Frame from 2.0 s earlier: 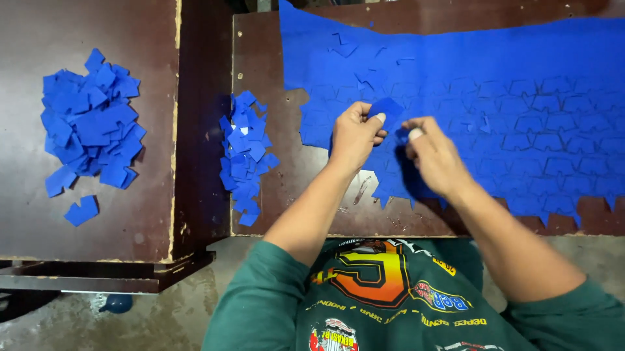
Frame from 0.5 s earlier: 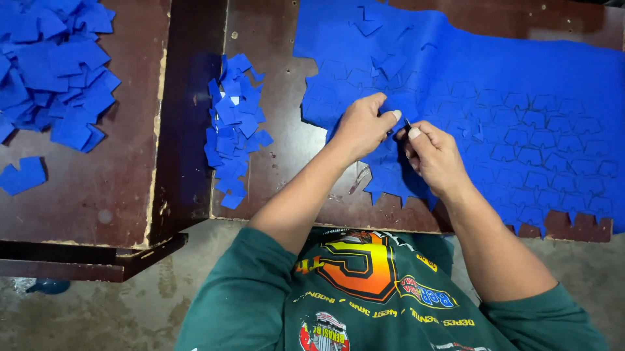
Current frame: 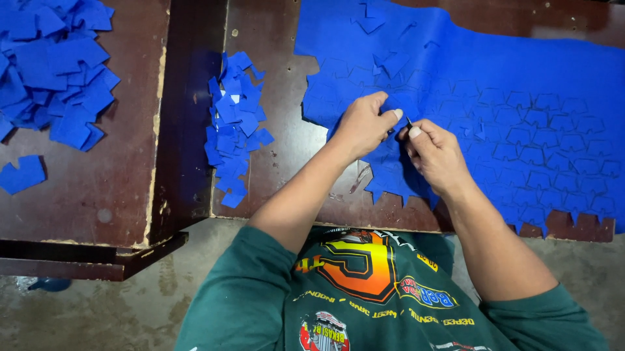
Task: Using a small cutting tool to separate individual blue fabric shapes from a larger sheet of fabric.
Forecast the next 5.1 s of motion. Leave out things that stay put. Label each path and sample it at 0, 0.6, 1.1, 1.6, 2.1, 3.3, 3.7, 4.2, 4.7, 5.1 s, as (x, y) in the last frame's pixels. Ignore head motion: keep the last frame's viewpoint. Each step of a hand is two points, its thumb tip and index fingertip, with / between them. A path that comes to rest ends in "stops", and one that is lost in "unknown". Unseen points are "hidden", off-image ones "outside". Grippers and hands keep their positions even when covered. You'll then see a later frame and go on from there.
small red-handled thread snips: (410, 131) (411, 130) (411, 131) (415, 128) (427, 142) (409, 132) stops
right hand: (413, 130)/(401, 138) (413, 128)/(407, 143) (412, 128)/(408, 141) (417, 125)/(407, 135) (430, 125)/(415, 122) (413, 131)/(401, 136) stops

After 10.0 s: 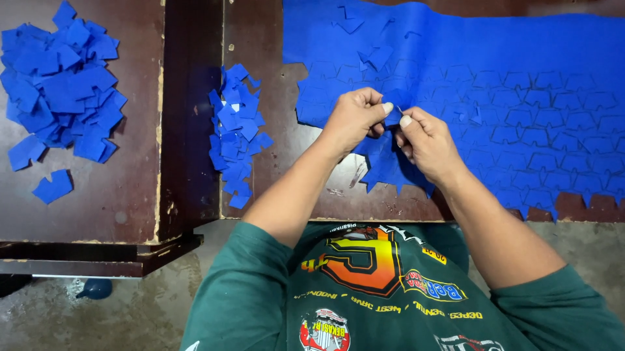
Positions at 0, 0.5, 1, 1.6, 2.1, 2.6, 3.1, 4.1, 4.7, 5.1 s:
small blue fabric cutout: (394, 107) (394, 107) (394, 107) (395, 103) (385, 96) (387, 97) (391, 107) (395, 107) stops
left hand: (388, 108)/(388, 109) (389, 108)/(388, 108) (389, 108)/(388, 108) (387, 104)/(388, 101) (375, 95)/(377, 93) (382, 101)/(380, 97) (387, 104)/(390, 104) (391, 108)/(393, 111) stops
right hand: (405, 118)/(393, 126) (405, 117)/(395, 124) (405, 116)/(395, 123) (395, 131)/(394, 128) (408, 120)/(393, 121) stops

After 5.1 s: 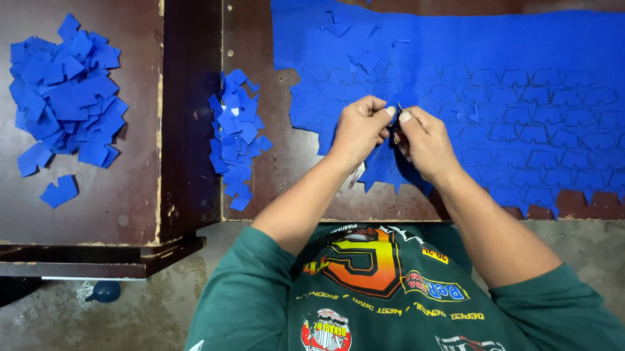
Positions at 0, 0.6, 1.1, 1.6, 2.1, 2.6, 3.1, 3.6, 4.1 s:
small blue fabric cutout: (393, 106) (387, 107) (384, 111) (383, 113) (386, 112) (385, 110) (383, 112) (387, 114) (386, 119)
left hand: (390, 111)/(392, 112) (379, 101)/(386, 94) (382, 103)/(379, 100) (383, 102)/(383, 98) (384, 99)/(385, 95) (380, 97)/(384, 96) (380, 99)/(385, 99) (383, 103)/(389, 102) (387, 105)/(391, 104)

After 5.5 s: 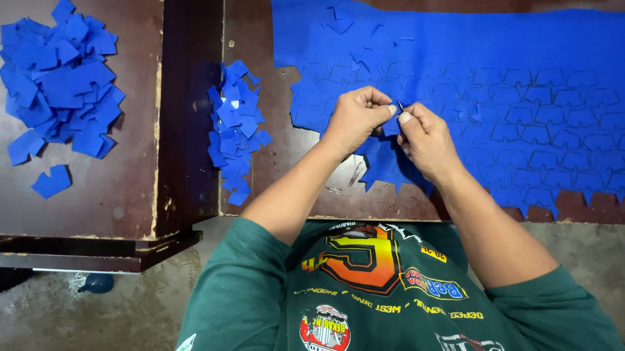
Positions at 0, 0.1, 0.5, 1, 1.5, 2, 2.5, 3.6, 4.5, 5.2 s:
small red-handled thread snips: (402, 114) (402, 114) (401, 114) (415, 116) (426, 120) (426, 121) (405, 121) (403, 114) stops
small blue fabric cutout: (392, 120) (392, 120) (391, 122) (427, 77) stops
left hand: (390, 112)/(392, 104) (390, 112)/(393, 104) (388, 115)/(393, 106) (393, 104)/(396, 94) (389, 117)/(397, 109) (396, 112)/(395, 110) (384, 100)/(383, 97) (390, 102)/(386, 102) (393, 108)/(391, 107) (397, 115)/(395, 114)
right hand: (404, 115)/(396, 123) (405, 115)/(396, 123) (404, 116)/(396, 123) (397, 125)/(401, 118) (408, 115)/(412, 108) (407, 116)/(414, 116) (407, 117)/(392, 112) (405, 114)/(393, 121) stops

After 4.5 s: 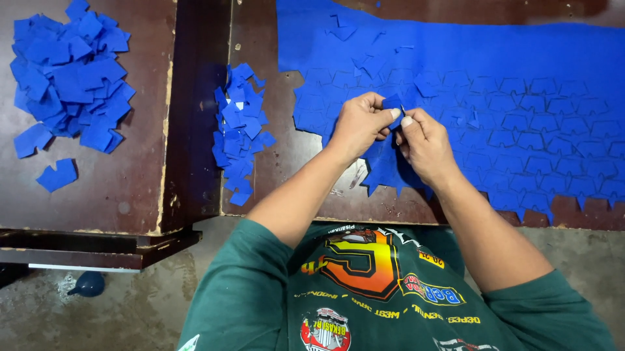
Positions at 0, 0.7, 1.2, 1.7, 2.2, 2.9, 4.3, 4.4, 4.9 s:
small red-handled thread snips: (405, 119) (406, 118) (425, 119) (431, 123) (407, 121) (409, 119) (403, 119) stops
left hand: (395, 113)/(393, 112) (399, 120)/(397, 119) (396, 128)/(398, 126) (396, 122)/(397, 118) (388, 107)/(389, 105) (388, 108)/(390, 107) (384, 114)/(388, 115) stops
right hand: (406, 118)/(394, 123) (409, 118)/(397, 123) (413, 112)/(411, 107) (413, 116)/(421, 114) (408, 117)/(393, 119) (410, 116)/(396, 119) (404, 117)/(392, 127) stops

